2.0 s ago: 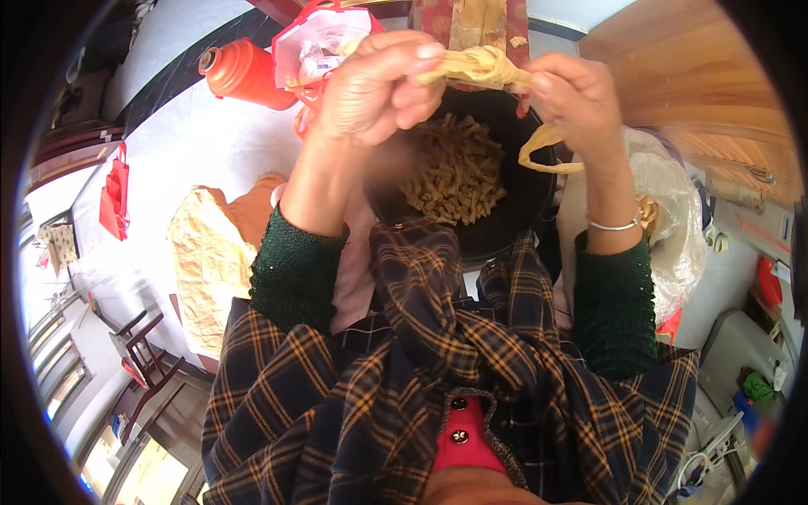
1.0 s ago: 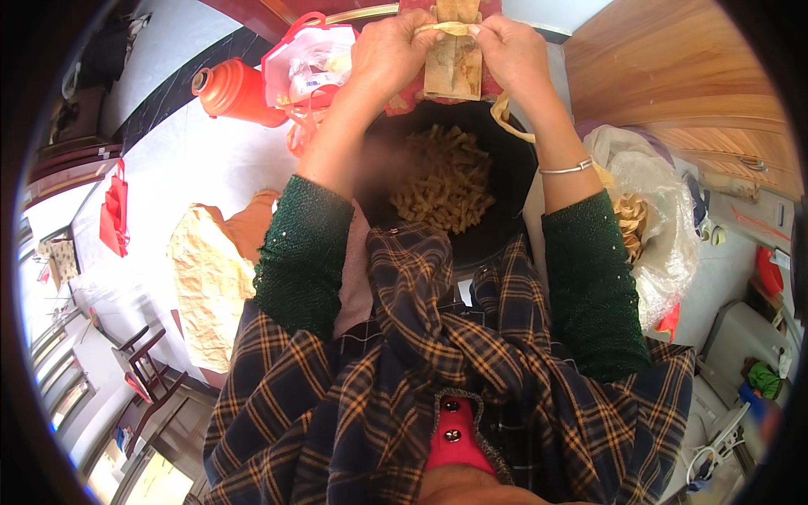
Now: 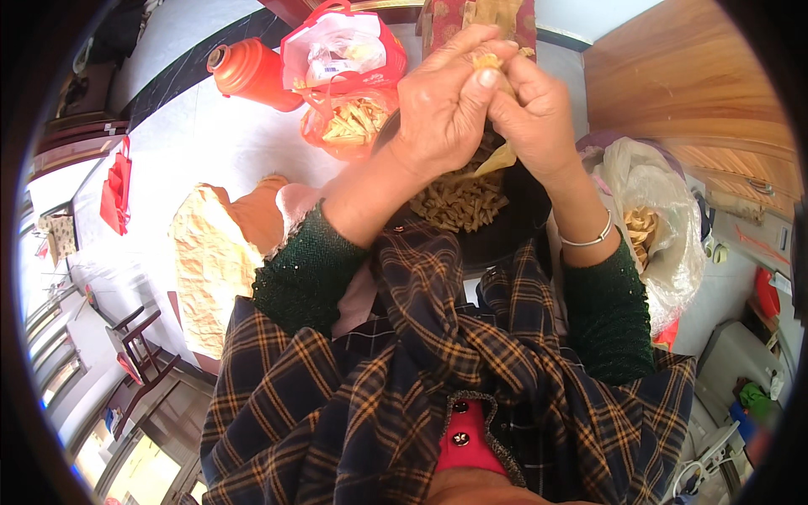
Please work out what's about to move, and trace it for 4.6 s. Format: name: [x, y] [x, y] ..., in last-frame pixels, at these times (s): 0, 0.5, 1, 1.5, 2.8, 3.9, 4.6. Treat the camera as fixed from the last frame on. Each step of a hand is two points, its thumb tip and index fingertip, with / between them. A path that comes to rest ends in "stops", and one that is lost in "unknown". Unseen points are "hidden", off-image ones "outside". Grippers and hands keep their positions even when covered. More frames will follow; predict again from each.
yellow tofu skin strip: [492, 73] [505, 119] [497, 107] [492, 90] [490, 68] [492, 62] [485, 89]
left hand: [491, 66]/[499, 46] [480, 86]/[482, 89] [468, 84]/[474, 80] [478, 96]/[473, 100] [471, 72]/[456, 65] [487, 75]/[502, 54] [460, 75]/[470, 82]
right hand: [480, 78]/[471, 69] [499, 91]/[499, 115] [513, 106]/[492, 99] [508, 87]/[496, 93] [506, 65]/[508, 73] [477, 77]/[473, 70] [486, 97]/[481, 84]

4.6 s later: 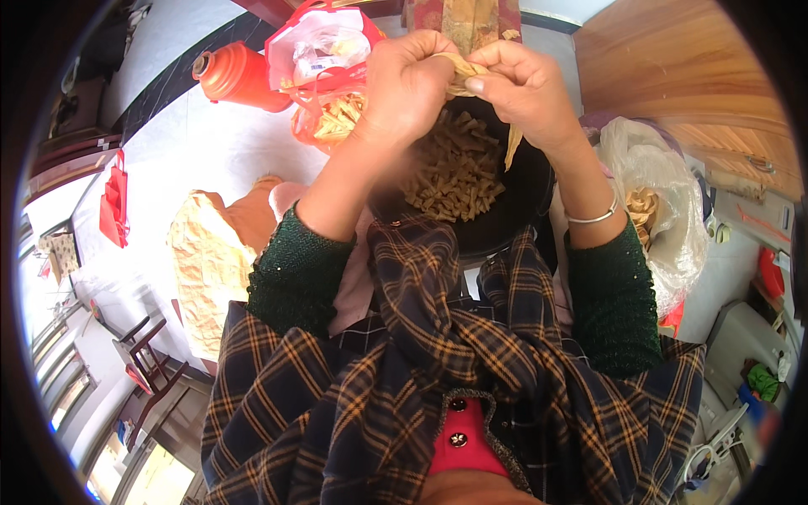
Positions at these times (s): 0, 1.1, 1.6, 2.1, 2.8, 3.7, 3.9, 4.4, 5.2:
yellow tofu skin strip: [468, 72] [494, 69] [521, 155] [504, 73] [467, 103] [482, 79] [481, 99] [472, 84] [478, 76]
left hand: [443, 60]/[453, 66] [438, 53]/[423, 87] [473, 96]/[460, 93] [470, 93]/[448, 81] [441, 30]/[496, 30] [463, 82]/[472, 75] [463, 79]/[468, 80] [450, 69]/[449, 73] [415, 56]/[394, 104]
right hand: [469, 80]/[464, 67] [518, 62]/[521, 77] [491, 72]/[491, 78] [544, 60]/[523, 55] [463, 88]/[455, 124] [476, 69]/[474, 88] [482, 84]/[484, 107] [495, 83]/[479, 88] [525, 82]/[516, 82]

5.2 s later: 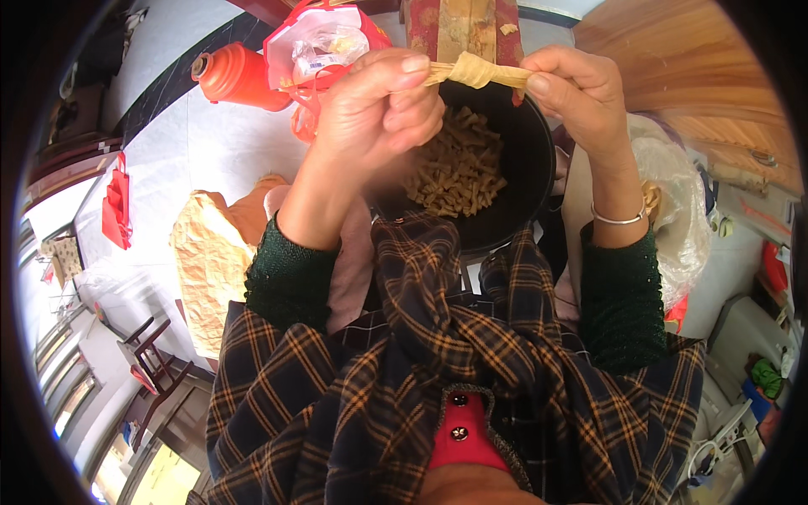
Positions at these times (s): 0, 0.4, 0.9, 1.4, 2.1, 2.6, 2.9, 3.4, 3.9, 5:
yellow tofu skin strip: [477, 72] [471, 93] [478, 12] [472, 11] [484, 42] [471, 30] [467, 30] [461, 38] [451, 60] hidden
left hand: [413, 53]/[393, 101] [465, 110]/[455, 89] [455, 18]/[444, 2] [451, 14]/[437, 3] [476, 46]/[472, 21] [453, 36]/[451, 21] [444, 33]/[439, 24] [441, 41]/[434, 32] [432, 62]/[447, 49] [491, 218]/[491, 201]
right hand: [524, 77]/[515, 78] [492, 90]/[490, 93] [508, 21]/[510, 23] [495, 14]/[497, 12] [502, 30]/[477, 31] [494, 27]/[492, 31] [489, 27]/[485, 29] [478, 38]/[477, 40] [497, 75]/[503, 106] [614, 137]/[619, 130]

